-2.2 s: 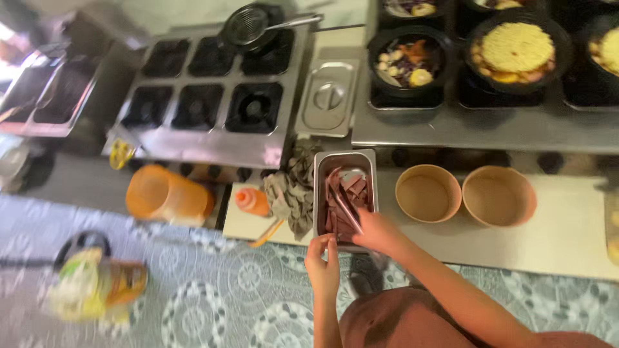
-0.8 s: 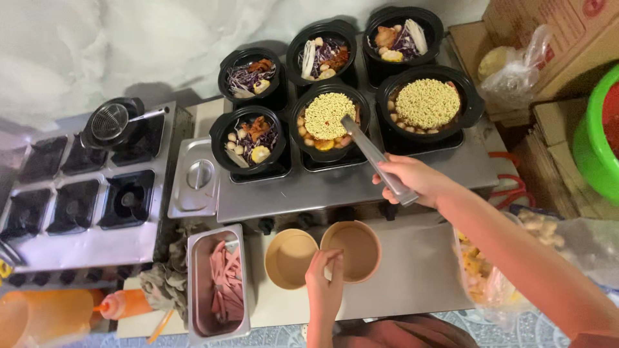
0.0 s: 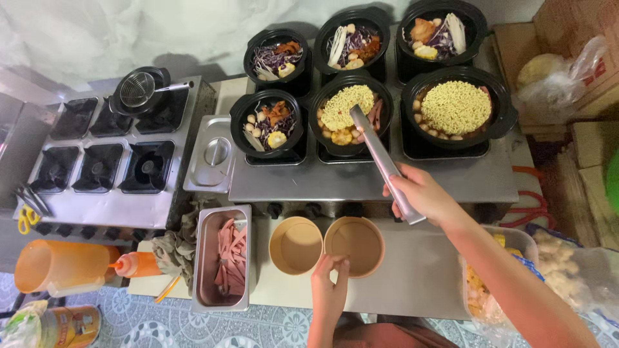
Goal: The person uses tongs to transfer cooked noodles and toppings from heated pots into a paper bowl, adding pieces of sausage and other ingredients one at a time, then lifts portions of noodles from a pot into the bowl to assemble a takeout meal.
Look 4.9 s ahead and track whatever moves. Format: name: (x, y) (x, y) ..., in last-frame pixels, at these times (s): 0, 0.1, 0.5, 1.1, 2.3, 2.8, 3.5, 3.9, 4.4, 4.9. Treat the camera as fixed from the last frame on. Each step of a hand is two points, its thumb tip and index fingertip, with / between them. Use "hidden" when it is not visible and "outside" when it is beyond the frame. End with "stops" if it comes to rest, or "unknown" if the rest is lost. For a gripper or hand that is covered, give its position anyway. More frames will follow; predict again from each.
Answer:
metal tongs: (385, 164) (383, 161) (383, 155) (408, 140) (444, 114) (446, 133) (418, 143) (421, 138) (436, 130) (446, 125)
round instant noodle block: (346, 106) (348, 106) (351, 104) (366, 86) (380, 94) (376, 108) (367, 103) (365, 100) (370, 102) (373, 105)
left hand: (346, 263)/(346, 259) (345, 261)/(346, 257) (338, 252)/(339, 248) (338, 241)/(340, 238) (328, 232)/(331, 231) (330, 230)/(332, 228) (338, 233)/(340, 231) (338, 236)/(341, 232) (338, 234)/(341, 231) (346, 236)/(347, 233)
right hand: (393, 178)/(383, 176) (389, 173)/(380, 173) (387, 163)/(386, 172) (421, 164)/(433, 162) (454, 122)/(453, 119) (454, 139)/(452, 144) (422, 149)/(430, 162) (426, 147)/(434, 149) (438, 132)/(450, 149) (446, 134)/(460, 142)

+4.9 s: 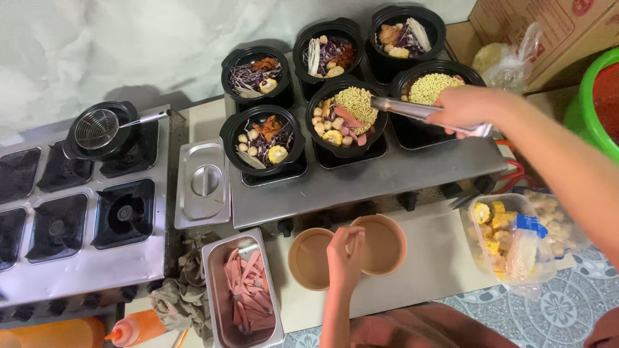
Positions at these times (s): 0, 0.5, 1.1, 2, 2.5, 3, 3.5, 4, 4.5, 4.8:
metal tongs: (428, 114) (402, 122) (407, 118) (389, 114) (392, 124) (393, 106) (382, 126) (389, 133) (371, 156) (374, 151)
left hand: (362, 234)/(362, 231) (361, 235)/(362, 232) (367, 238)/(368, 235) (366, 240)/(367, 236) (372, 239)/(373, 237) (374, 244)/(375, 241) (368, 245)/(369, 241) (372, 245)/(373, 242) (366, 245)/(367, 242) (364, 247)/(363, 244)
right hand: (430, 122)/(442, 127) (403, 130)/(410, 131) (427, 123)/(440, 120) (405, 109)/(402, 108) (406, 123)/(411, 124) (403, 115)/(402, 109) (389, 135)/(389, 126) (397, 144)/(395, 132) (379, 167)/(380, 144) (378, 161)/(378, 138)

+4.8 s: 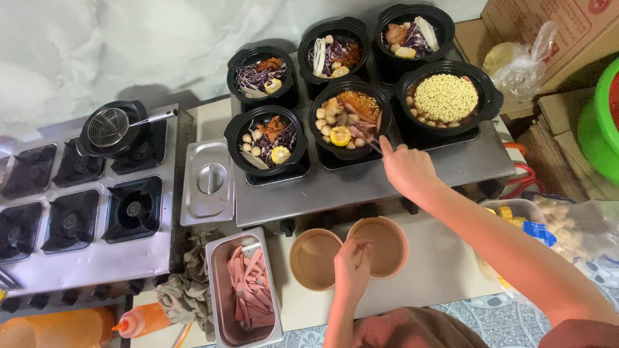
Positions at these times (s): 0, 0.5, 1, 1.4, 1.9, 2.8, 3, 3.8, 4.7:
metal tongs: (381, 151) (380, 145) (385, 139) (384, 147) (493, 164) (504, 114) (517, 113) (520, 130) (512, 131)
round instant noodle block: (446, 98) (446, 98) (446, 98) (446, 98) (446, 98) (469, 89) (476, 82) (469, 94) (479, 87)
left hand: (369, 246)/(369, 243) (367, 247)/(367, 243) (364, 247)/(364, 244) (365, 247)/(366, 244) (399, 235)/(399, 233) (460, 223)/(459, 220) (457, 220)/(454, 217) (452, 219)/(451, 217) (457, 224)/(456, 220)
right hand: (385, 160)/(385, 138) (385, 154)/(386, 134) (396, 152)/(396, 137) (394, 162)/(395, 155) (501, 181)/(493, 182) (508, 115)/(511, 129) (525, 116)/(520, 128) (530, 128)/(530, 140) (522, 135)/(518, 147)

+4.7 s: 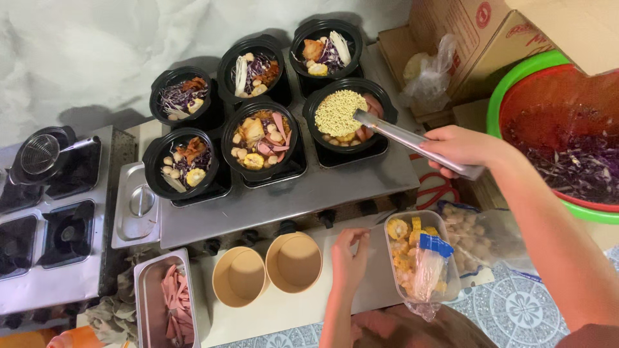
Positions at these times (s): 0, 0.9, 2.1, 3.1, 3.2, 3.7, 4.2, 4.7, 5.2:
metal tongs: (416, 143) (393, 142) (412, 90) (414, 112) (415, 111) (418, 114) (418, 118) (399, 111) (389, 124)
round instant noodle block: (340, 113) (340, 110) (352, 86) (348, 102) (349, 102) (348, 103) (348, 106) (350, 106) (346, 103)
left hand: (366, 236)/(366, 232) (366, 236)/(366, 233) (362, 237)/(362, 233) (368, 243)/(368, 240) (370, 243)/(369, 239) (377, 245)/(377, 240) (377, 245)/(377, 241) (373, 242)/(373, 238) (365, 237)/(365, 234)
right hand: (423, 147)/(423, 158) (400, 149)/(398, 156) (437, 101)/(431, 87) (422, 116)/(419, 122) (422, 115)/(425, 121) (423, 119)/(425, 122) (423, 122)/(428, 128) (410, 126)/(420, 119) (399, 136)/(405, 128)

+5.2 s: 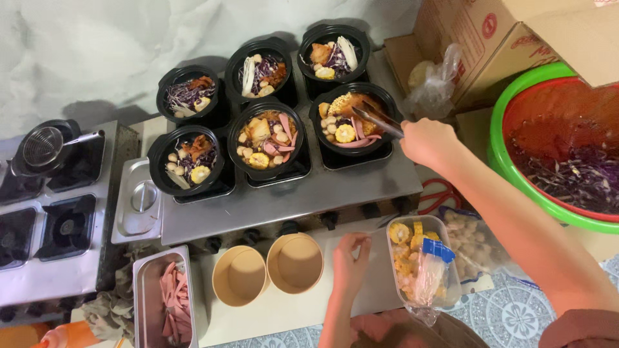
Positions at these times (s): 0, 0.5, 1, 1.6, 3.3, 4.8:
metal tongs: (395, 130) (382, 127) (370, 132) (335, 208) (380, 222) (387, 123)
left hand: (367, 240)/(367, 237) (362, 241)/(361, 238) (323, 262)/(322, 262) (270, 272)/(272, 271) outside (362, 236)/(339, 212)
right hand: (404, 141)/(410, 133) (390, 137)/(393, 127) (387, 149)/(382, 133) (347, 227)/(341, 211) (394, 246)/(390, 225) (405, 130)/(401, 128)

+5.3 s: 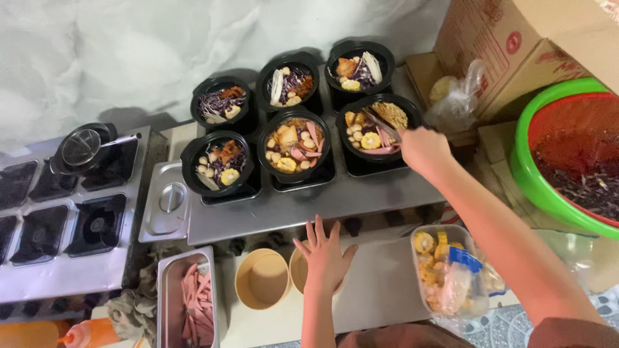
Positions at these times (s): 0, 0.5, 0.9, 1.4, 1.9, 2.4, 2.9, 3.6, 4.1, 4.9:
metal tongs: (397, 136) (362, 138) (330, 143) (333, 145) (335, 141) (338, 138) (326, 143) (337, 145) (338, 144) (339, 132)
left hand: (356, 249)/(335, 223) (330, 252)/(311, 229) (312, 252)/(290, 229) (311, 249)/(287, 220) (311, 251)/(288, 219) (309, 247)/(289, 219) (305, 245)/(288, 219) (305, 246)/(289, 218) stops
right hand: (408, 140)/(404, 136) (373, 148)/(368, 132) (335, 141)/(335, 140) (339, 146)/(338, 141) (342, 145)/(338, 138) (341, 146)/(342, 130) (333, 149)/(333, 141) (344, 149)/(346, 145) (345, 148)/(346, 145) (349, 139)/(349, 135)

